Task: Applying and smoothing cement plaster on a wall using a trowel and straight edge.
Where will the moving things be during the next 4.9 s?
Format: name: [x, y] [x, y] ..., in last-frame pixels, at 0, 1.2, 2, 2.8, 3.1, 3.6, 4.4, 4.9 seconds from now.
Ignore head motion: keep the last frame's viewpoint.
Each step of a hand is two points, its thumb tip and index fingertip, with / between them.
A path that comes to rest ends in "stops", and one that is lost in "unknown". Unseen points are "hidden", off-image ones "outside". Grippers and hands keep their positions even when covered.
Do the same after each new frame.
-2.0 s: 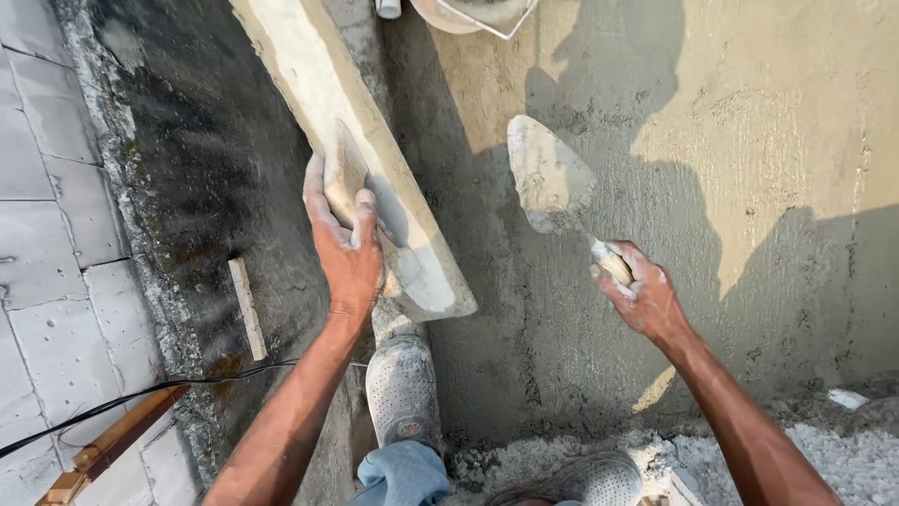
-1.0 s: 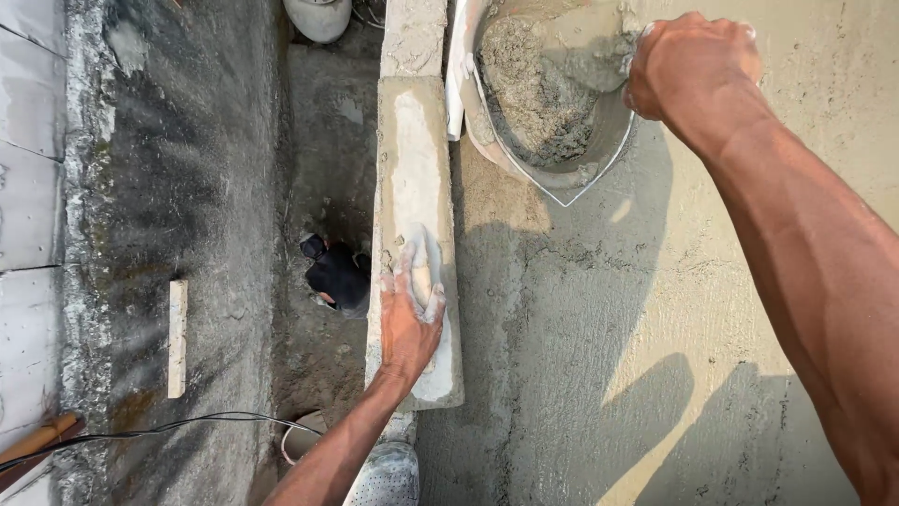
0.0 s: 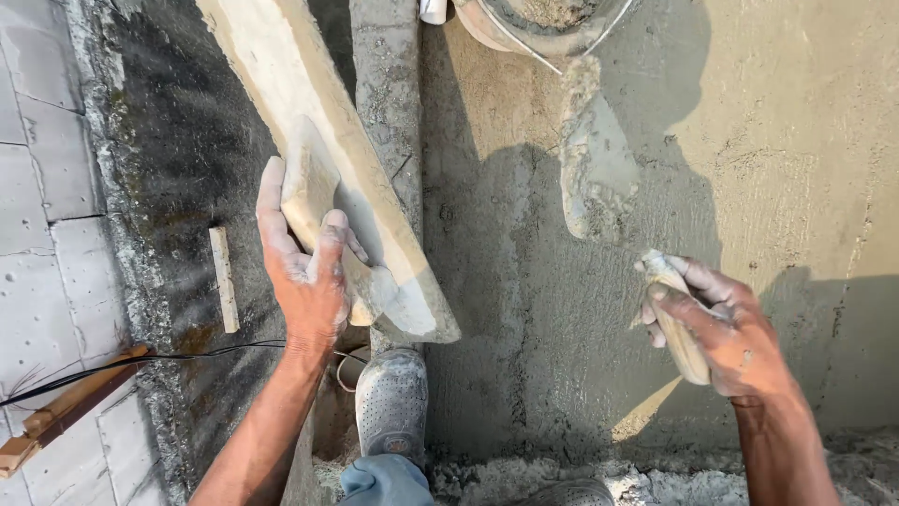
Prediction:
long wooden plastering float: [326, 148] [330, 191] [326, 199] [318, 199] [315, 202] [318, 195] stops
pointed trowel with wooden handle: [625, 232] [492, 317] [479, 240] [812, 344] [509, 340] [505, 251] [865, 418] [545, 267]
left hand: [343, 219]/[281, 164] [343, 266]/[282, 207] [339, 268]/[280, 211] [337, 270]/[277, 213] [337, 270]/[279, 213] [336, 270]/[277, 213] [338, 263]/[278, 210] [342, 270]/[283, 215]
right hand: [661, 296]/[648, 270] [517, 364]/[527, 339] [481, 302]/[492, 283] [678, 328]/[756, 308] [514, 371]/[527, 325] [503, 294]/[494, 278] [773, 383]/[828, 339] [520, 341]/[536, 306]

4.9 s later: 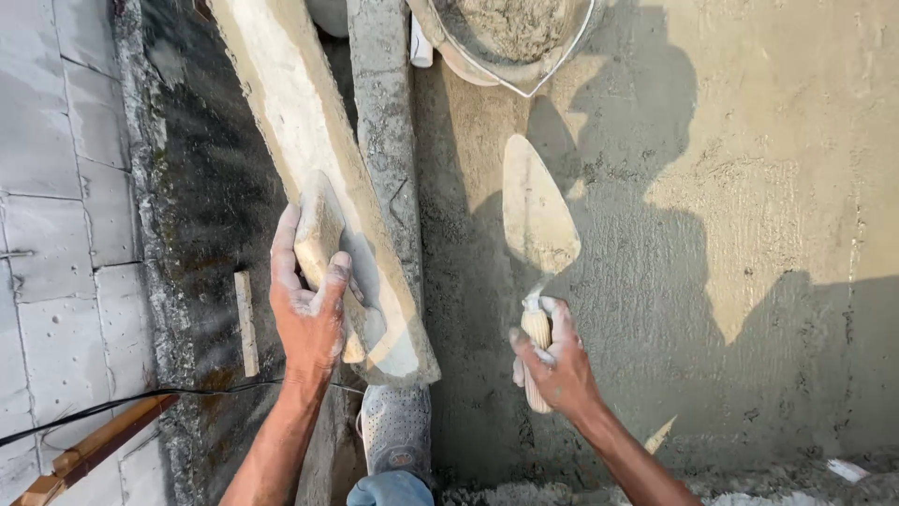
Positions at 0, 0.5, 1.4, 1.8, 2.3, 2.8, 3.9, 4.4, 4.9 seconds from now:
long wooden plastering float: [323, 183] [426, 162] [522, 304] [484, 227] [503, 259] [514, 294] [470, 234] [482, 292] [482, 256]
pointed trowel with wooden handle: [538, 260] [576, 56] stops
left hand: [345, 252]/[296, 206] [478, 292]/[417, 229] [409, 180]/[399, 142] [407, 184]/[402, 146] [409, 184]/[406, 147] [408, 184]/[404, 148] [406, 182]/[405, 147] [397, 181]/[391, 156] [396, 173]/[386, 162]
right hand: [517, 330]/[533, 301] [544, 193]/[554, 150] [515, 350]/[539, 313] [471, 282]/[500, 239] [485, 313]/[519, 275] [501, 350]/[532, 307] [456, 281]/[486, 234] [487, 373]/[508, 330] [465, 318]/[494, 280]

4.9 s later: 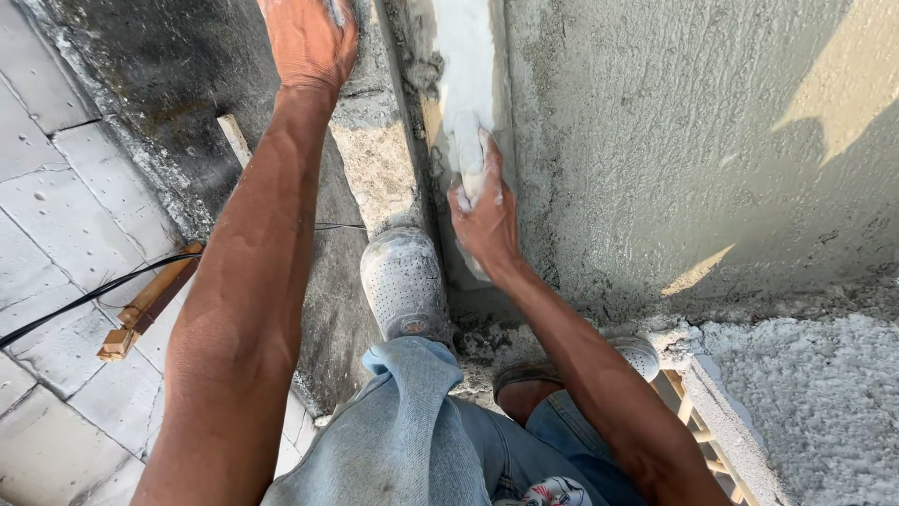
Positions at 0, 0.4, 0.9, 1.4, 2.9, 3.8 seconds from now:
long wooden plastering float: [471, 105] [464, 173] [444, 51] [461, 106] outside outside
left hand: outside outside outside outside [246, 0]/outside [309, 33]/[291, 19]
right hand: [458, 191]/[490, 137] [464, 254]/[492, 201] [445, 139]/[477, 74] [455, 175]/[483, 110] outside outside

